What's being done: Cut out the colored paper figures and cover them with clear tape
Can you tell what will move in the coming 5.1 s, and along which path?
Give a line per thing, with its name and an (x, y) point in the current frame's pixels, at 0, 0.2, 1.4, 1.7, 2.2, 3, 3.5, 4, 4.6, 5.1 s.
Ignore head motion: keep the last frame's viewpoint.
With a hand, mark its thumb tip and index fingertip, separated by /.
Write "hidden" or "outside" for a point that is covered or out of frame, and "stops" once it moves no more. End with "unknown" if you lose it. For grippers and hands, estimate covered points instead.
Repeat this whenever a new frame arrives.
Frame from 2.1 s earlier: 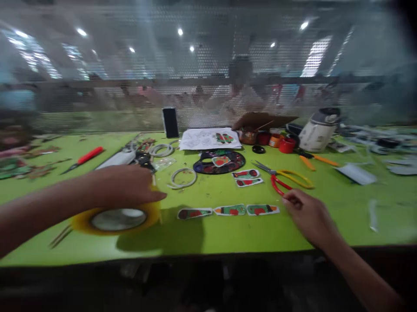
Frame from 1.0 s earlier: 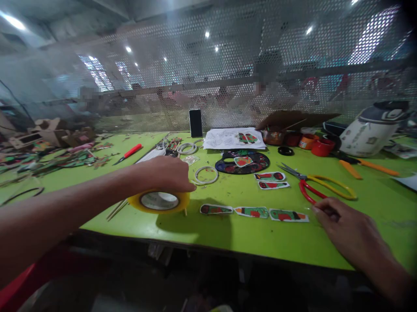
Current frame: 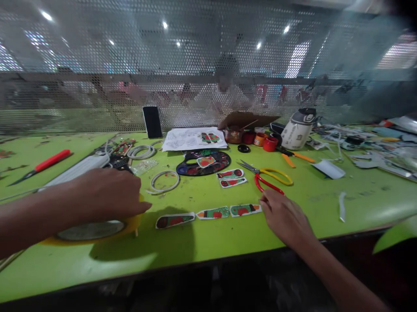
yellowish roll of clear tape: (93, 229) (102, 229) (117, 232) (115, 230) (114, 232) (115, 231) (117, 231) (113, 232) (105, 229) (105, 231)
left hand: (145, 200)/(127, 206) (151, 201)/(138, 204) (152, 208)/(146, 206) (150, 206)/(144, 202) (152, 208)/(145, 200) (149, 209)/(146, 202) (146, 210)/(147, 203) (146, 209)/(145, 204) (144, 207)/(136, 201) (141, 206)/(137, 203)
right hand: (264, 202)/(264, 206) (264, 203)/(264, 205) (192, 272)/(200, 221) (244, 253)/(244, 215) (191, 267)/(196, 221) (203, 262)/(207, 221) (173, 278)/(171, 230) (132, 299)/(150, 237) (223, 228)/(219, 225) (269, 181)/(260, 173)

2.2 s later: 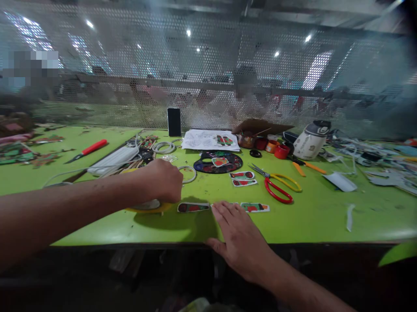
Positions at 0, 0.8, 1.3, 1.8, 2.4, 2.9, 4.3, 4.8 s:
scissors with red and yellow handles: (272, 179) (272, 179) (272, 179) (272, 179) (272, 179) (272, 182) (162, 262) (162, 258)
right hand: (207, 243)/(211, 209) (217, 241)/(221, 210) (190, 251)/(191, 212) (161, 258)/(173, 215) (237, 215)/(232, 214) (279, 184)/(271, 177) (178, 224)/(152, 253) (174, 223)/(151, 268)

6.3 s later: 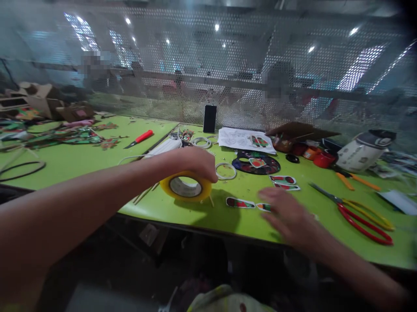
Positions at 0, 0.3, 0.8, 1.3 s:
yellowish roll of clear tape: (186, 186) (185, 186) (183, 188) (175, 192)
left hand: (216, 181)/(206, 175) (216, 181)/(205, 174) (214, 179)/(196, 177) (207, 177)/(186, 179)
right hand: (271, 211)/(264, 195) (222, 229)/(217, 205) (211, 180)/(208, 181) (204, 184)/(203, 188)

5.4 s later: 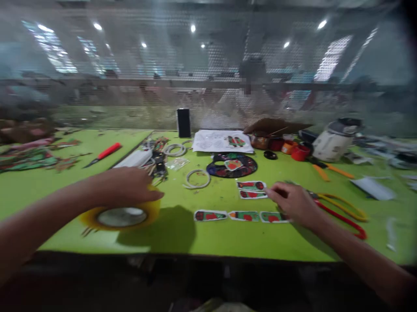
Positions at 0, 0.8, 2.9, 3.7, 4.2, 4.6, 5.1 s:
yellowish roll of clear tape: (121, 215) (111, 223) (171, 219) (194, 196) (187, 187) (182, 180) (176, 174)
left hand: (163, 194)/(141, 199) (155, 197)/(133, 203) (181, 210)/(165, 215) (198, 191)/(183, 202) unknown
right hand: (265, 191)/(271, 201) (165, 218)/(164, 220) (247, 206)/(253, 220) (249, 175)/(258, 190) (258, 170)/(267, 185) (285, 159)/(294, 173) (279, 158)/(278, 171)

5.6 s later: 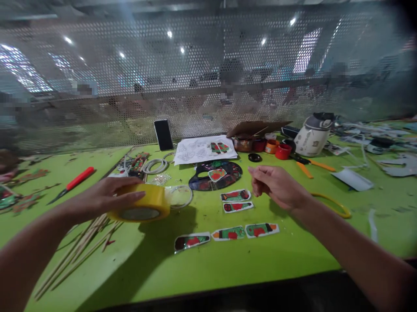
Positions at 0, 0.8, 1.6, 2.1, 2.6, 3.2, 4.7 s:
short wide orange, red and green paper cutout: (217, 174) (217, 174) (217, 176) (210, 195) (212, 207) (211, 206) (205, 209)
left hand: (142, 194)/(146, 186) (194, 244)/(212, 220) (218, 173)/(219, 174) (205, 186)/(210, 186) (201, 199)/(208, 201) (202, 209)/(207, 211) (182, 186)/(177, 188)
right hand: (249, 169)/(256, 184) (248, 174)/(253, 182) (240, 167)/(246, 174) (236, 172)/(242, 178) (235, 176)/(240, 183) (235, 180)/(239, 186) (236, 184)/(243, 193)

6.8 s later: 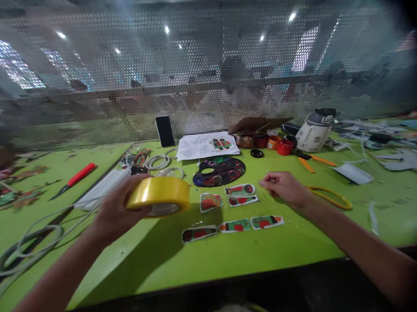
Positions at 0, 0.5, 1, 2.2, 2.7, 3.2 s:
yellowish roll of clear tape: (159, 196) (168, 198) (167, 197) (172, 194) (176, 194) (180, 194)
left hand: (152, 201)/(150, 178) (161, 203)/(164, 180) (163, 204)/(163, 179) (169, 197)/(168, 173) unknown
right hand: (256, 183)/(264, 189) (257, 188)/(260, 192) (255, 187)/(258, 192) (258, 188)/(258, 192) (259, 192)/(263, 194) (267, 186)/(267, 187)

